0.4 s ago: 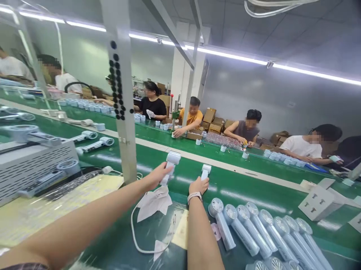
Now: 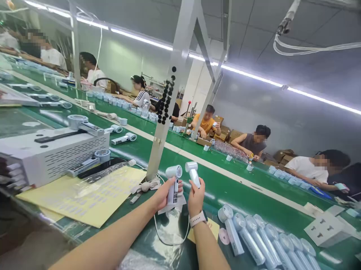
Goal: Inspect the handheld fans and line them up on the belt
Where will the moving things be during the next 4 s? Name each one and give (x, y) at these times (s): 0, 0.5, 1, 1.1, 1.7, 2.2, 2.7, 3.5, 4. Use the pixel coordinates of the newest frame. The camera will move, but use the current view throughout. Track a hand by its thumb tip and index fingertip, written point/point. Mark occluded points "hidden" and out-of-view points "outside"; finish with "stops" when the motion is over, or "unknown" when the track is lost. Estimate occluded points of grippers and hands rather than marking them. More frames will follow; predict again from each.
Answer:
light blue handheld fan: (193, 174) (179, 175) (173, 173) (174, 174) (172, 173) (168, 170) (167, 171) (167, 170) (184, 192)
light blue handheld fan: (173, 184) (170, 180) (170, 179) (170, 180) (168, 181) (163, 179) (161, 179) (161, 177) (173, 197)
white charging cable: (161, 238) (161, 238) (161, 238) (164, 240) (148, 250) (152, 228) (154, 232) (160, 222) (164, 186)
left hand: (179, 174)/(181, 178) (165, 174)/(176, 182) (164, 173)/(176, 181) (164, 173)/(176, 181) (163, 175)/(175, 180) (154, 172)/(169, 182) (152, 171)/(167, 181) (153, 170)/(167, 179) (168, 184)/(178, 202)
right hand: (196, 187)/(191, 180) (180, 209)/(175, 191) (188, 202)/(188, 196) (186, 208)/(186, 209) (165, 218)/(166, 221) (170, 204)/(169, 215) (170, 204)/(166, 215) (182, 201)/(180, 212) (192, 194)/(190, 196)

